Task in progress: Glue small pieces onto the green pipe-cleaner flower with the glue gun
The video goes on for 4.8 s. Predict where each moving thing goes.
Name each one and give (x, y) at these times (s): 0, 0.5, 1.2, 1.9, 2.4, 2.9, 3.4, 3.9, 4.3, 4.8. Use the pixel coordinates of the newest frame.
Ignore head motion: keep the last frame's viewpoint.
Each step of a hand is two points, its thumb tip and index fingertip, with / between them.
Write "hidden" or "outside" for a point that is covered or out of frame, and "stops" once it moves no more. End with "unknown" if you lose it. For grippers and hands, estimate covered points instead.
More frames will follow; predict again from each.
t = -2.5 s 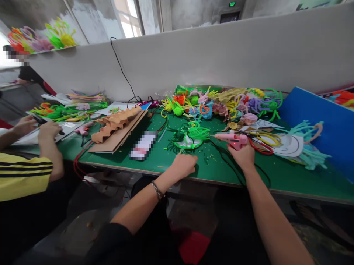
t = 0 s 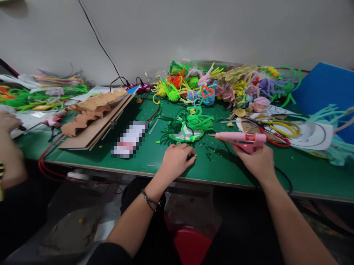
pink hot glue gun: (244, 139) (238, 138) (245, 140) (246, 148) (244, 147) (244, 146) (244, 146) (246, 145) (252, 144) (264, 145)
small yellow-green craft piece: (195, 155) hidden hidden (198, 145) (198, 146) (198, 146) (198, 146) (197, 145) (178, 138) hidden
left hand: (193, 157)/(192, 156) (196, 156)/(194, 156) (198, 155)/(197, 157) (197, 148)/(197, 151) (198, 147)/(197, 151) (199, 148)/(198, 152) (199, 147)/(198, 152) (198, 148)/(197, 151) (178, 139)/(178, 143) (175, 136)/(172, 138)
right hand: (234, 145)/(245, 153) (227, 143)/(238, 151) (233, 146)/(244, 152) (230, 152)/(242, 160) (230, 151)/(241, 160) (231, 154)/(241, 160) (231, 153)/(241, 161) (234, 151)/(242, 157) (237, 150)/(247, 158) (250, 152)/(256, 156)

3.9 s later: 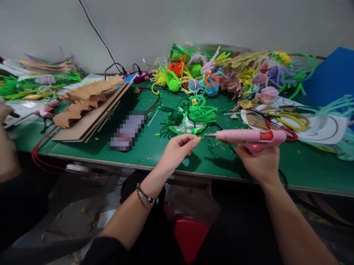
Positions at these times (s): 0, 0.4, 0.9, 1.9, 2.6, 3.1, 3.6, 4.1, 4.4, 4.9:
pink hot glue gun: (253, 138) (259, 137) (273, 138) (273, 138) (293, 133) (302, 132) (300, 132) (295, 132) (287, 133) (280, 133)
small yellow-green craft piece: (200, 138) (179, 130) hidden hidden hidden hidden hidden hidden hidden hidden
left hand: (201, 141)/(199, 144) (179, 131)/(179, 135) (175, 128)/(173, 131) (175, 132)/(177, 128) (179, 141)/(180, 137) (209, 153)/(206, 151) (209, 147)/(209, 148) (201, 144)/(201, 144) (197, 140)/(201, 138) (203, 140)/(209, 137)
right hand: (239, 145)/(247, 151) (243, 144)/(253, 152) (256, 146)/(262, 150) (256, 146)/(264, 152) (264, 138)/(274, 147) (271, 137)/(278, 146) (270, 137)/(280, 147) (265, 138)/(274, 147) (258, 138)/(269, 149) (254, 139)/(266, 146)

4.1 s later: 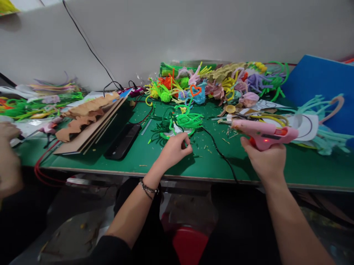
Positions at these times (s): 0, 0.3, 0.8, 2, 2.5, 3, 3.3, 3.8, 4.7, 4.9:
pink hot glue gun: (264, 132) (258, 133) (252, 133) (254, 133) (254, 132) (252, 134) (245, 136) (242, 139) stops
small dark green pipe-cleaner piece: hidden hidden hidden hidden hidden (192, 135) (190, 134) (194, 143) stops
left hand: (188, 148)/(187, 148) (184, 145)/(188, 143) (191, 145)/(197, 141) (190, 146)/(189, 144) (191, 144)/(190, 145) (193, 138)/(191, 145) (191, 137)/(189, 145) (194, 140)/(193, 146) stops
right hand: (241, 138)/(251, 146) (236, 139)/(246, 148) (232, 140)/(243, 146) (234, 140)/(244, 148) (234, 140)/(245, 149) (233, 142)/(242, 149) (227, 143)/(237, 149) (227, 146)/(235, 151) (228, 148)/(236, 153) (228, 148)/(235, 154)

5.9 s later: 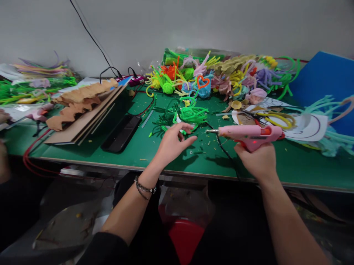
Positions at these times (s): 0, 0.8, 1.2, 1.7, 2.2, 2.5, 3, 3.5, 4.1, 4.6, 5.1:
pink hot glue gun: (252, 134) (259, 133) (257, 132) (260, 131) (261, 132) (260, 132) (259, 131) (260, 132) (263, 131) (291, 128) (312, 133)
left hand: (195, 139)/(193, 132) (181, 122)/(183, 126) (210, 146)/(212, 139) (196, 141)/(198, 145) (185, 144)/(188, 139) (198, 132)/(205, 134) (213, 137)/(215, 134) (210, 135)/(209, 138) (195, 132)/(194, 133) (180, 129)/(181, 130) (178, 127)/(176, 130)
right hand: (238, 145)/(246, 150) (240, 144)/(246, 151) (238, 145)/(242, 151) (240, 144)/(243, 151) (240, 143)/(244, 152) (239, 144)/(244, 151) (237, 144)/(244, 151) (237, 145)/(244, 152) (241, 143)/(246, 150) (256, 135)/(265, 141) (271, 139)/(280, 144)

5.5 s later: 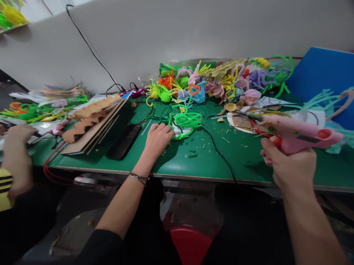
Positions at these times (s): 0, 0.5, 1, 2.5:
pink hot glue gun: (299, 132) (297, 133) (291, 132) (281, 131)
left hand: (172, 134)/(172, 138) (173, 136)/(172, 141) (181, 132)/(173, 146) (188, 169)/(169, 172)
right hand: (259, 140)/(270, 144) (258, 140)/(268, 144) (257, 139)/(267, 144) (252, 140)/(261, 145)

